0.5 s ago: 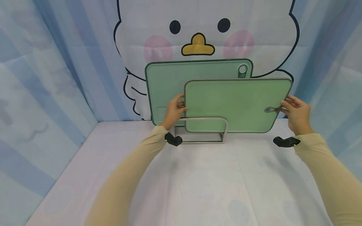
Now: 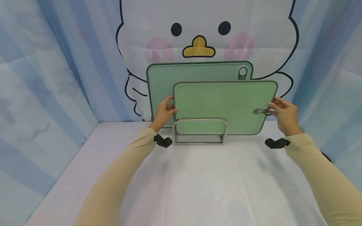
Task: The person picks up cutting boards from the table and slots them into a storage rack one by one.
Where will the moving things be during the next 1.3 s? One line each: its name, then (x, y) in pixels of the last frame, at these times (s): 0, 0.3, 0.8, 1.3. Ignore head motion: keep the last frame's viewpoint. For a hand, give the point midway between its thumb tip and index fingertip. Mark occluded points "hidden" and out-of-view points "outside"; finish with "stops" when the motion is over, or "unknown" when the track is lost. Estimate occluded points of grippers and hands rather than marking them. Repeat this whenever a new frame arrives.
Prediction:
light green cutting board with gray rim: (221, 107) (215, 108) (207, 108) (200, 108)
left hand: (179, 104) (173, 103) (164, 103) (157, 103)
right hand: (269, 99) (263, 100) (253, 100) (246, 99)

